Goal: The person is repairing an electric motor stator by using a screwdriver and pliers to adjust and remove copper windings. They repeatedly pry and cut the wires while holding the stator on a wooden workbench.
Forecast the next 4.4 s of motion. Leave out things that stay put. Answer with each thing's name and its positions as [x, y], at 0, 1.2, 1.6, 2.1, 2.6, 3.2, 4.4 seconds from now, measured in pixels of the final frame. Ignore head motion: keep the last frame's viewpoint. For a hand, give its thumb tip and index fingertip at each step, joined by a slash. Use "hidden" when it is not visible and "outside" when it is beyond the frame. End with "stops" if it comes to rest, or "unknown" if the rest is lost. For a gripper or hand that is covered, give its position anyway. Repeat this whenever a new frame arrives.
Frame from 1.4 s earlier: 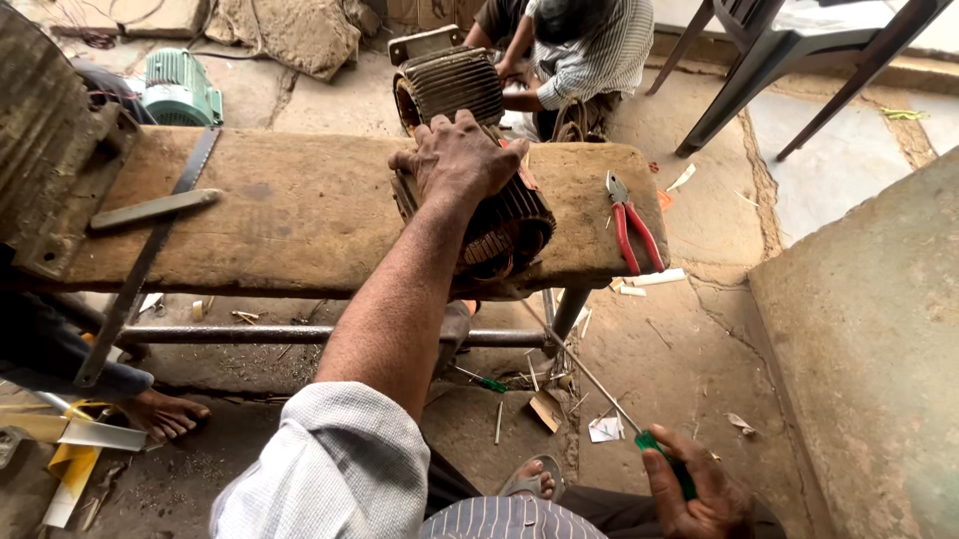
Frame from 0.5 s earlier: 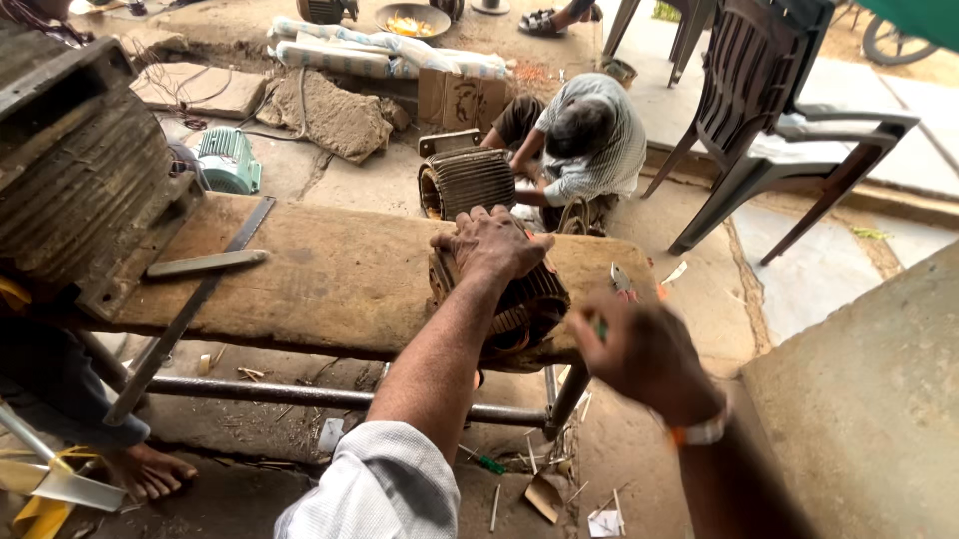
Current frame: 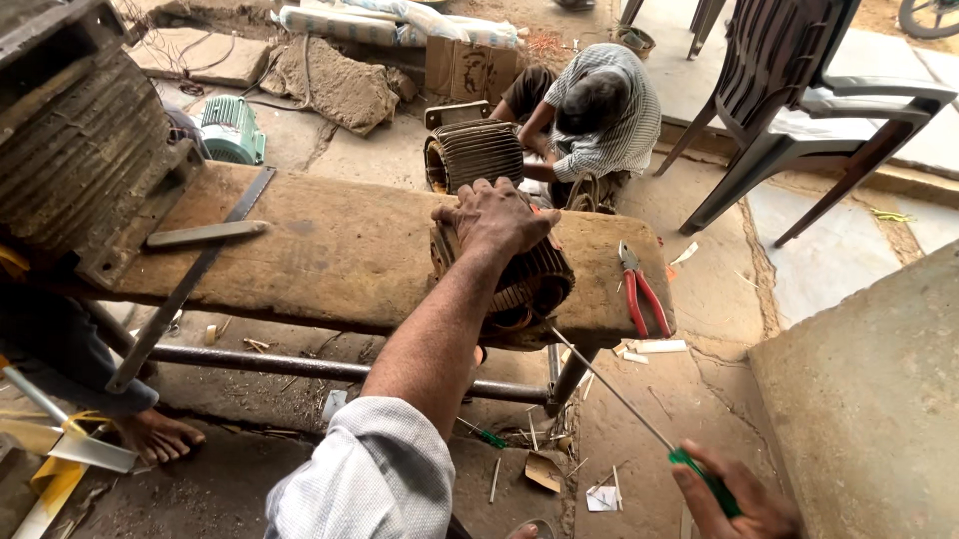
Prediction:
long green-handled screwdriver: [641, 421] [628, 413] [623, 412] [610, 408] [605, 411] [513, 389] [594, 292]
right hand: [685, 473]/[694, 449] [674, 477]/[684, 456] [668, 479]/[676, 458] [650, 475]/[663, 447] [639, 470]/[635, 452] [503, 467]/[510, 440] [608, 341]/[623, 317]

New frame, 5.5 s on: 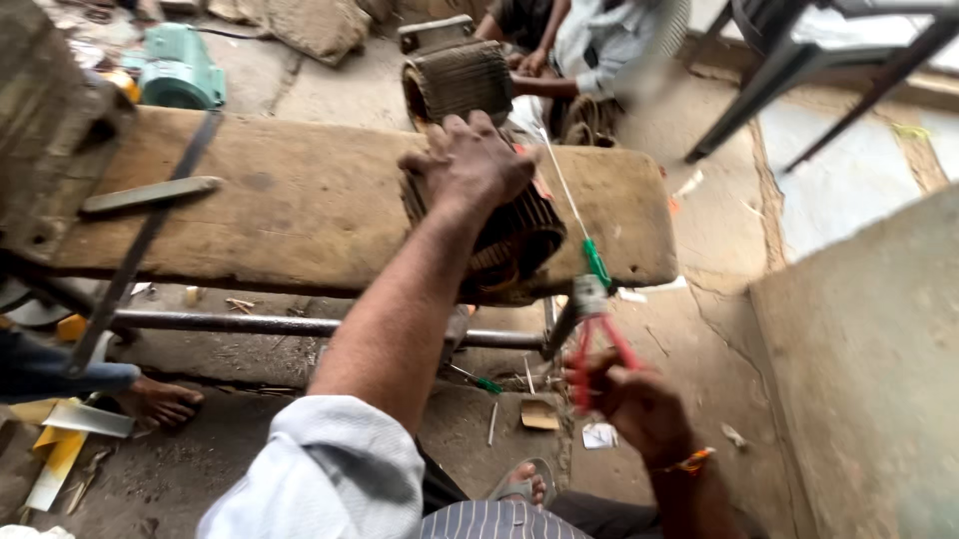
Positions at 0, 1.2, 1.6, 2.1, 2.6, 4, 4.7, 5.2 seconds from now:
red-handled pliers: [596, 338] [531, 311] [546, 302] [529, 345] [506, 333] [525, 314] [528, 329] [554, 341]
left hand: [536, 150]/[477, 121] [545, 153]/[489, 128] [543, 162]/[488, 140] [538, 153]/[489, 126] stops
right hand: [620, 379]/[597, 340] [533, 365]/[523, 358] [569, 332]/[546, 332] [545, 410]/[528, 371] [498, 379]/[514, 358] [520, 359]/[514, 352] [517, 363]/[513, 337] [565, 388]/[558, 374]

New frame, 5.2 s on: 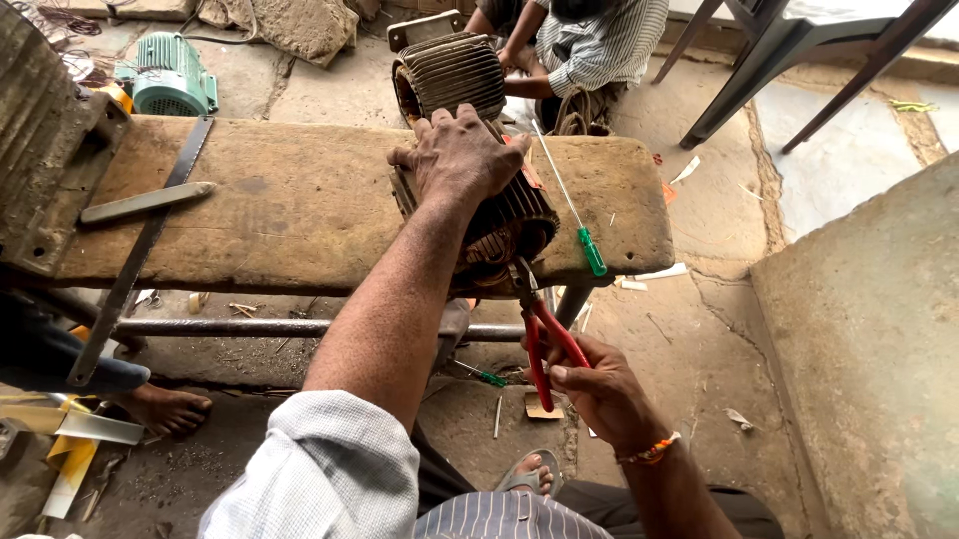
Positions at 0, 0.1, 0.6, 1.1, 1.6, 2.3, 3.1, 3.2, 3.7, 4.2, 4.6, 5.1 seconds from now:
red-handled pliers: [542, 326] [541, 321] [525, 288] [521, 310] [552, 344] [519, 298] [516, 281] [516, 279] [524, 272] [647, 303] [626, 218] [630, 222]
right hand: [559, 373]/[553, 361] [556, 365]/[548, 349] [510, 308]/[505, 287] [544, 359]/[520, 320] [588, 410]/[564, 387] [503, 327]/[526, 299] [513, 286]/[524, 265] [527, 298]/[532, 297] [541, 233]/[511, 242] [663, 335]/[645, 324] [616, 248]/[635, 248] [600, 273]/[600, 263]

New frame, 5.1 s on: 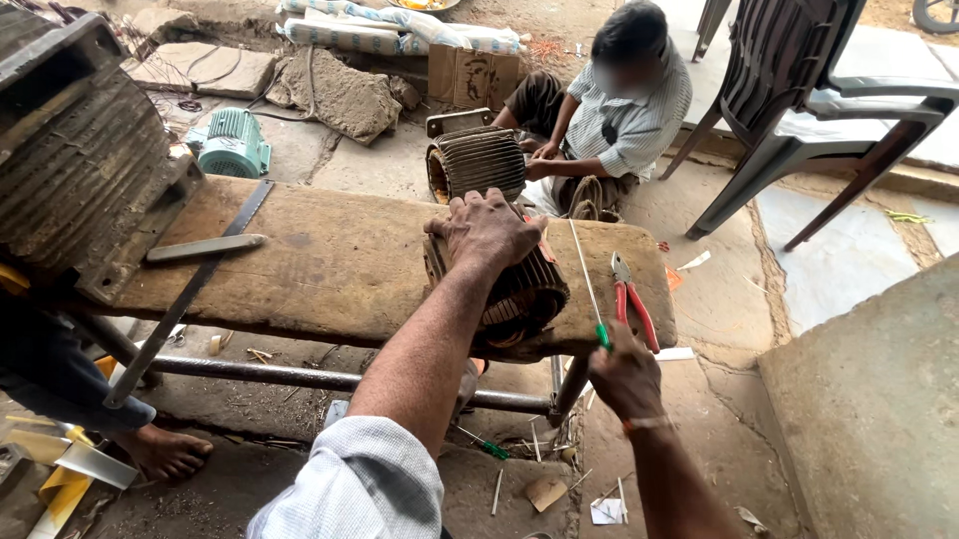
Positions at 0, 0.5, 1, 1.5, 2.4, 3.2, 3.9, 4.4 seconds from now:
long green-handled screwdriver: [590, 293] [615, 445] [605, 452] [588, 428] [560, 389] [521, 408] [615, 364] [571, 298]
right hand: [606, 349]/[605, 340] [643, 497]/[631, 496] [635, 524]/[637, 519] [607, 480]/[615, 475] [574, 420]/[576, 419] [544, 423]/[514, 435] [617, 410]/[629, 388] [608, 320]/[636, 321]

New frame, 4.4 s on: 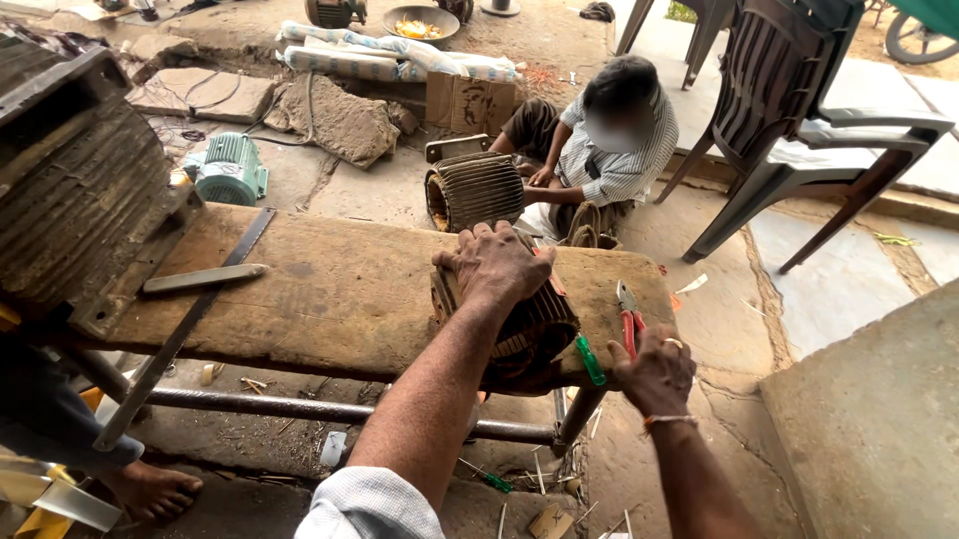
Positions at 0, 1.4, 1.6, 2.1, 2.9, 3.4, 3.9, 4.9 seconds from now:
red-handled pliers: [631, 320] [543, 402] [548, 396] [538, 401] [540, 409] [545, 428] [522, 408] [518, 421]
right hand: [611, 350]/[640, 350] [531, 463]/[542, 463] [555, 449]/[564, 442] [534, 457]/[538, 458] [532, 453]/[537, 450] [546, 492]/[537, 450] [538, 454]/[529, 405] [512, 477]/[517, 438]

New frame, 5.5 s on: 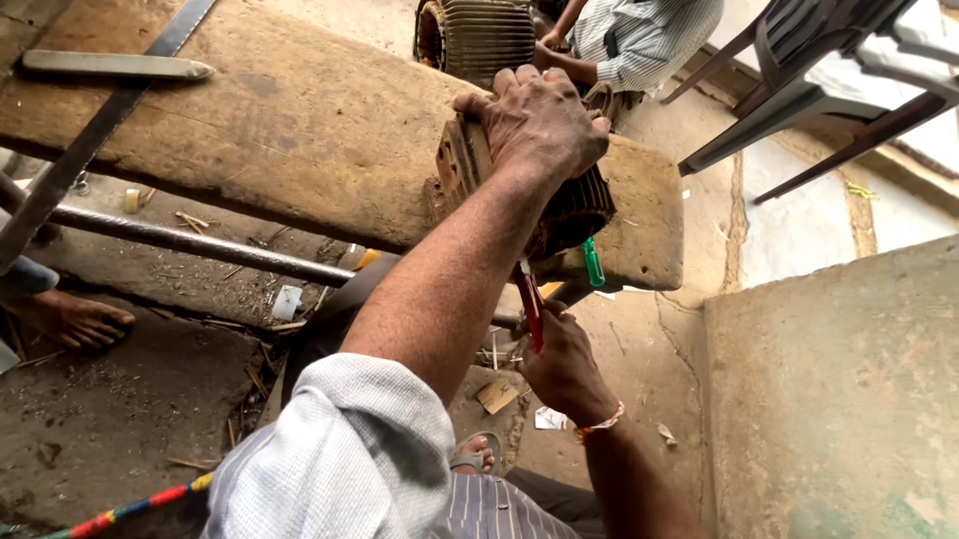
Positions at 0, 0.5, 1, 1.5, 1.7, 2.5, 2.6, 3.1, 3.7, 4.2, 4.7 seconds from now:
red-handled pliers: [529, 299] [524, 317] [533, 306] [551, 310] [550, 323] [636, 317] [657, 273] [649, 242] stops
left hand: [587, 136]/[554, 98] [584, 137]/[551, 106] [584, 133]/[553, 104] [589, 137]/[551, 111] [591, 132]/[549, 103] [586, 127]/[538, 99] [591, 125]/[537, 93] [588, 133]/[533, 100] [586, 130]/[536, 97] [584, 137]/[539, 106] [584, 137]/[535, 106]
right hand: [524, 343]/[518, 330] [513, 356]/[522, 340] [514, 352]/[520, 349] [551, 355]/[538, 340] [552, 374]/[536, 362] [608, 357]/[626, 340] [626, 313]/[659, 287] [585, 263]/[613, 246] [561, 264]/[635, 214] [539, 243]/[610, 197] [523, 238]/[607, 195]

